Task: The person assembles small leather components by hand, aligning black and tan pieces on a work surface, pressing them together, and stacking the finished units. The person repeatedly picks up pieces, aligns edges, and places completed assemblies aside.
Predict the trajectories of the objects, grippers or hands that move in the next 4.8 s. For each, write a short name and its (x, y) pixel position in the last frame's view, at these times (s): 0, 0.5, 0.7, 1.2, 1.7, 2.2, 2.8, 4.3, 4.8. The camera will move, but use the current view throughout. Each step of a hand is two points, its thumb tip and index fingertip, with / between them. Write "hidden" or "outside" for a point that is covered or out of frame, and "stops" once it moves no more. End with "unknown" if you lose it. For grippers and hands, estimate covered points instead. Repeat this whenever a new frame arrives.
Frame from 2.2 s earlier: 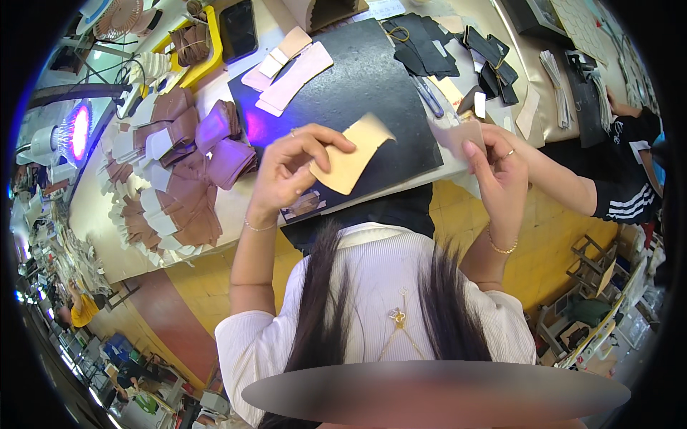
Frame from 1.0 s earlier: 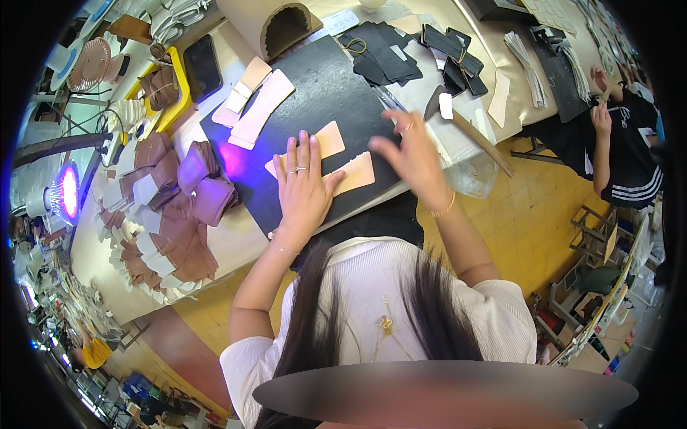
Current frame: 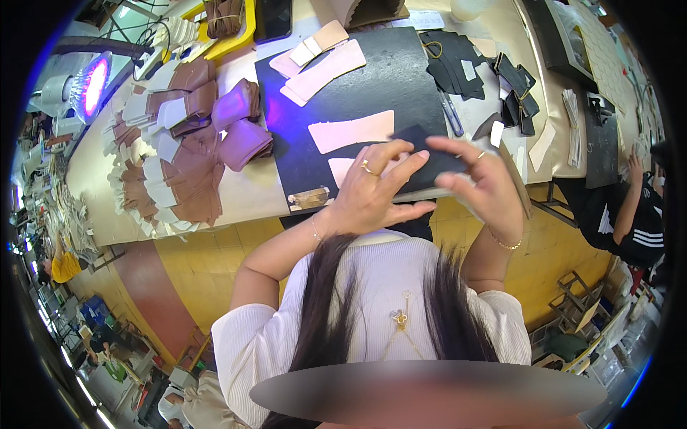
black leather piece: (424, 159) (384, 177) (374, 179) (362, 163) (362, 161) (361, 163) (383, 163) (406, 167) (406, 167)
left hand: (417, 199)/(423, 157) (347, 177)/(345, 177) (341, 182)/(337, 193) (341, 171)/(334, 185) (342, 172)/(334, 184) (335, 176)/(321, 184) (352, 211)/(354, 174) (448, 95)/(453, 78) (445, 78)/(450, 66)
right hand: (440, 176)/(437, 138) (413, 177)/(414, 173) (408, 178)/(411, 178) (408, 163)/(415, 169) (407, 162)/(415, 170) (402, 166)/(417, 151) (403, 193)/(409, 151) (468, 67)/(466, 60) (469, 66)/(465, 62)

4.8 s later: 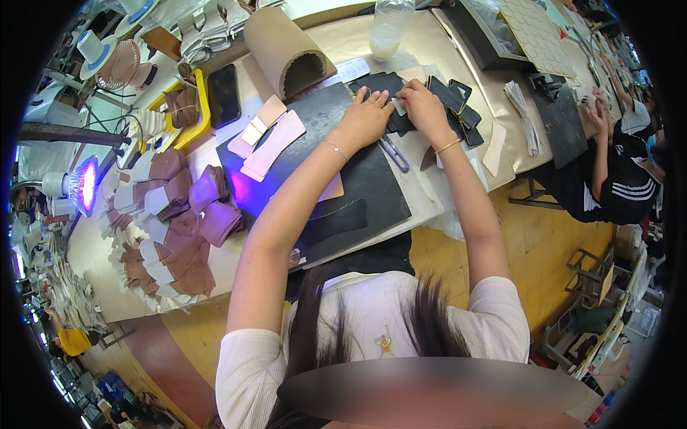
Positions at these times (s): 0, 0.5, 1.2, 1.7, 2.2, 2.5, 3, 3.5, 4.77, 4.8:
tan leather piece: (331, 188) (331, 188) (331, 188) (324, 185) (336, 176) (328, 195) (336, 189) (318, 169) (313, 192) (312, 188)
black leather piece: (390, 89) (390, 89) (390, 89) (390, 89) (390, 89) (390, 89) (390, 89) (390, 89) (363, 125) (370, 125)
small white sticker: (398, 105) (397, 106) (412, 170) (358, 185) (354, 185) (332, 181) (340, 176) hidden hidden hidden
left hand: (386, 118)/(388, 105) (386, 119)/(390, 106) (356, 163)/(351, 148) (332, 198)/(330, 186) (331, 184)/(329, 180) (325, 159)/(333, 161) (343, 187)/(335, 163) (310, 181)/(309, 159) (330, 187)/(333, 174) (336, 185)/(338, 173)
right hand: (404, 99)/(400, 96) (402, 96)/(402, 94) (421, 172)/(421, 166) (368, 182)/(371, 177) (361, 183)/(364, 176) (347, 171)/(351, 163) (341, 176)/(348, 172) (371, 140)/(367, 136) (374, 139)/(369, 119) (378, 136)/(374, 114)

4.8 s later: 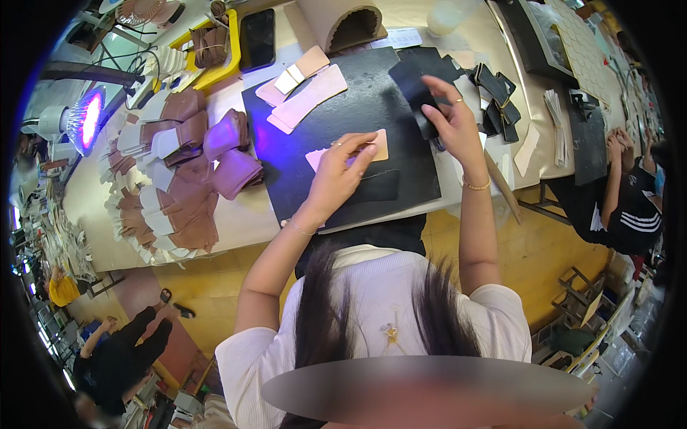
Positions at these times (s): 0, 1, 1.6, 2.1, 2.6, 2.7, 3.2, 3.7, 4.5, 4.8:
black leather piece: (416, 97) (368, 190) (349, 158) (347, 156) (348, 155) (347, 156) (342, 153) (350, 155) (342, 163) (342, 163)
tan leather piece: (307, 98) (307, 98) (307, 98) (307, 98) (307, 98) (307, 98) (307, 98) (307, 98) (333, 79) (312, 100)
left hand: (372, 151)/(374, 138) (332, 175)/(330, 177) (318, 162)/(317, 176) (320, 164)/(318, 178) (320, 163)/(317, 179) (321, 164)/(316, 178) (330, 180)/(317, 166) (349, 202)/(339, 161) (335, 93)/(332, 81) (283, 67)/(282, 64)
right hand: (424, 109)/(423, 86) (393, 179)/(392, 162) (383, 144)/(393, 153) (386, 143)/(392, 151) unknown

